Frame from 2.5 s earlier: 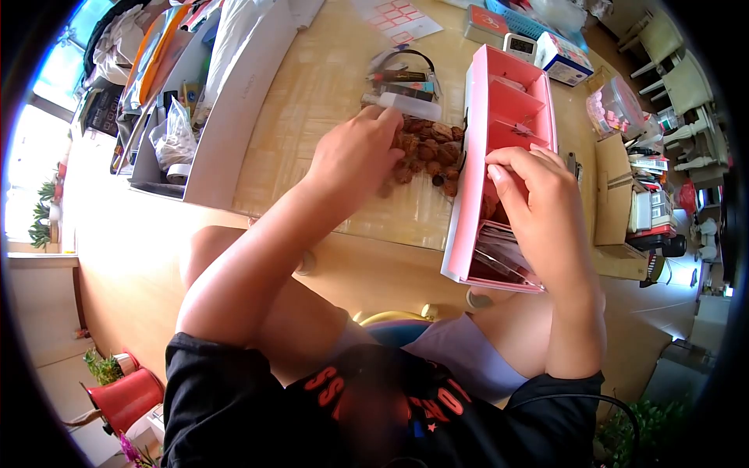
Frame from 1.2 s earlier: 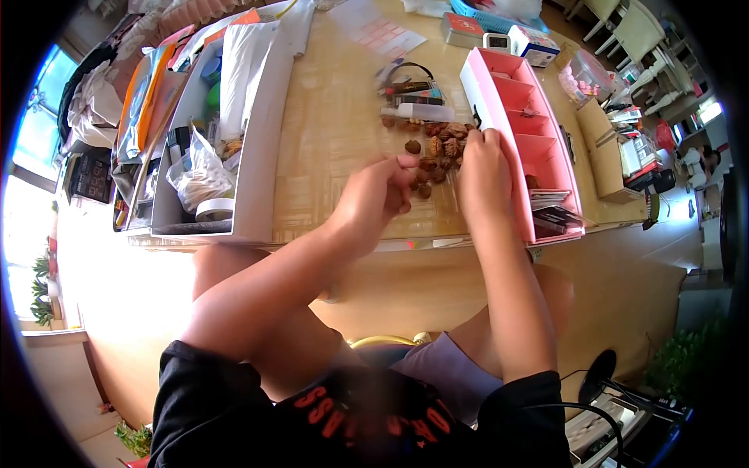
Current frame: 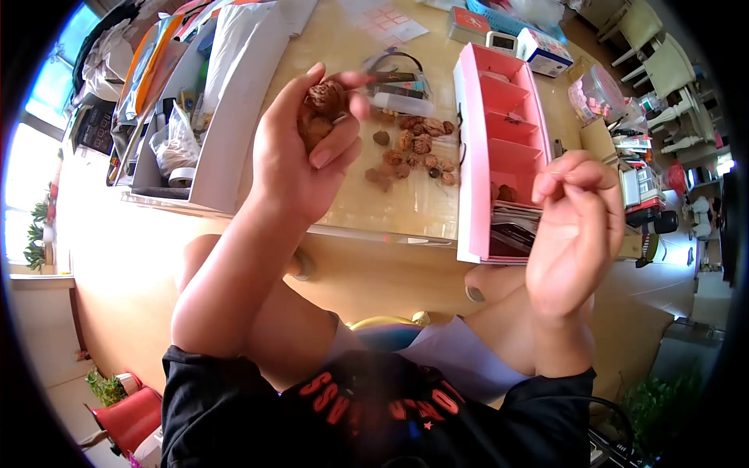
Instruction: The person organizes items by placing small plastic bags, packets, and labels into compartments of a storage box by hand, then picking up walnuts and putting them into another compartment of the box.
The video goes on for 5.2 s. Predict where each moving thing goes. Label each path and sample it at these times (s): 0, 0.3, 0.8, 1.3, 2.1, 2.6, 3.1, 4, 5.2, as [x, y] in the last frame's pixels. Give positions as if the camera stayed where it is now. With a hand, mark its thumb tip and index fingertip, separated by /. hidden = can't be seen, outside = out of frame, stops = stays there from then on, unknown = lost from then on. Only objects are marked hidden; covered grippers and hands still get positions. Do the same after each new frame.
handful of brown walnuts: [318, 123] [424, 128] [511, 144] [503, 117] [525, 153] [521, 128] [525, 145] [513, 159] [513, 177]
large ridged walnut: [326, 97] [431, 105] [485, 176] [547, 223] [554, 164] [565, 143] [569, 142] [529, 168] [523, 171]
left hand: [321, 72]/[353, 81] [432, 64]/[452, 104] [528, 93]/[532, 117] [504, 85]/[511, 117] [533, 178]/[532, 130] [521, 155]/[526, 112] [518, 161]/[528, 130] [502, 163]/[520, 150] [526, 165]/[532, 148]
right hand: [576, 187]/[570, 175] [621, 170]/[617, 163] [553, 146]/[538, 129] [566, 145]/[557, 131] [570, 159]/[541, 147] [571, 132]/[564, 134] [563, 141]/[566, 130] [539, 176]/[532, 162] [535, 182]/[535, 161]

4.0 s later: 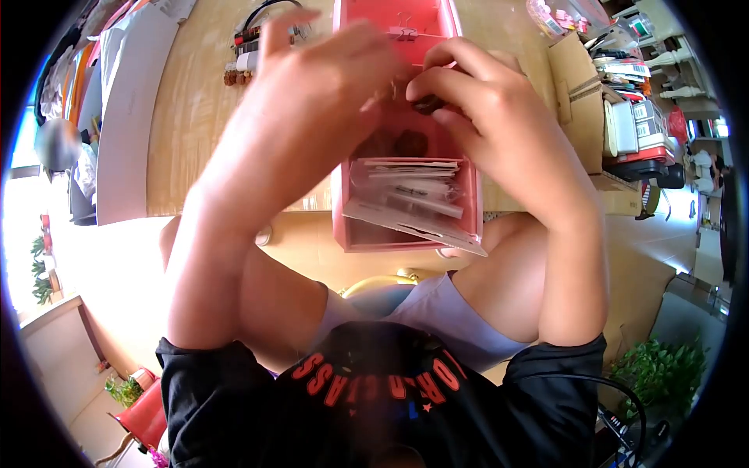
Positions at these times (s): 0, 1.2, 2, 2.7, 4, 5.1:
handful of brown walnuts: [392, 91] [388, 119] [396, 128] [401, 123] stops
large ridged walnut: [426, 101] [421, 106] [425, 113] [432, 124] stops
left hand: [367, 101]/[392, 76] [400, 97]/[406, 69] [362, 119]/[362, 124] [363, 131]/[376, 134] [288, 66]/[316, 42] [234, 162]/[232, 151]
right hand: [449, 110]/[429, 89] [444, 120]/[437, 89] [449, 112]/[437, 88] [456, 117]/[456, 111] [450, 94]/[433, 80] [268, 194]/[251, 168]

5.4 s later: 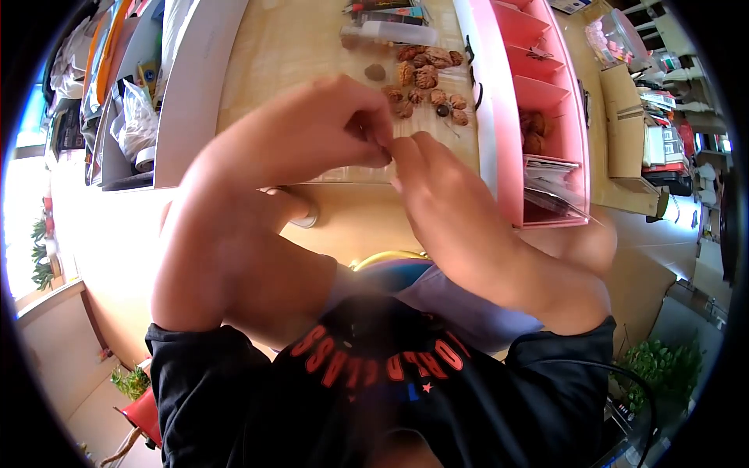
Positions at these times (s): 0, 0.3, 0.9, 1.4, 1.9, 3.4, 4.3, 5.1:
small dark brown walnut: [377, 140] [522, 120] [531, 112] hidden hidden hidden hidden hidden
handful of ridged walnuts: [426, 66] [426, 66] [426, 66] [426, 66] [426, 66] [426, 66] [425, 77] [513, 61]
left hand: [374, 153]/[375, 141] [503, 127]/[508, 105] [521, 114]/[527, 96] [524, 89]/[527, 77] [451, 57]/[447, 50] [351, 83]/[358, 55] [362, 83]/[372, 51] [394, 17]/[417, 33]
right hand: [422, 197]/[406, 166] [572, 121]/[580, 91] [589, 151]/[585, 130] [588, 129]/[587, 114] [595, 115]/[591, 103] [433, 105]/[418, 59] [433, 103]/[412, 60] [493, 51]/[469, 11]

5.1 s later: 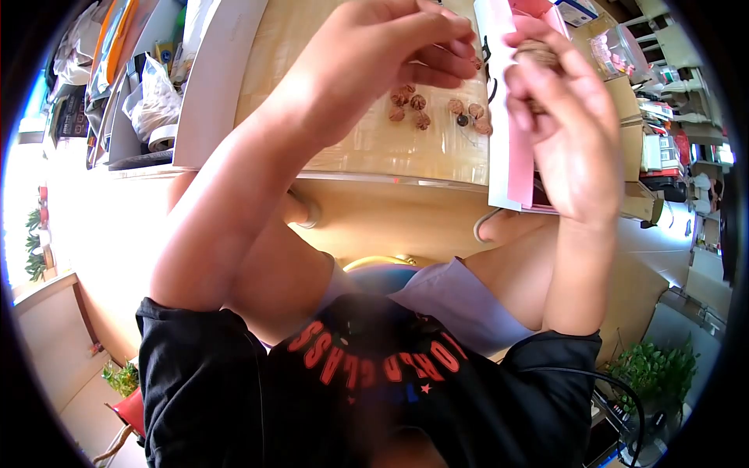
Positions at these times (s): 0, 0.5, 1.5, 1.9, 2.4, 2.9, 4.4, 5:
handful of ridged walnuts: [536, 70] [641, 128] [605, 98] [600, 102] [583, 87] [573, 109] [542, 123] [542, 123]
left hand: [446, 20]/[461, 38] [503, 47]/[502, 62] [554, 73]/[548, 75] [558, 75]/[551, 76] [552, 67]/[544, 65] [555, 66]/[548, 61] [463, 101]/[470, 85] [472, 135]/[486, 117]
right hand: [533, 62]/[510, 25] [646, 89]/[621, 74] [629, 73]/[614, 74] [618, 71]/[599, 92] [583, 85]/[574, 68] [559, 110]/[554, 87] [564, 112]/[555, 104] [560, 116]/[549, 103]

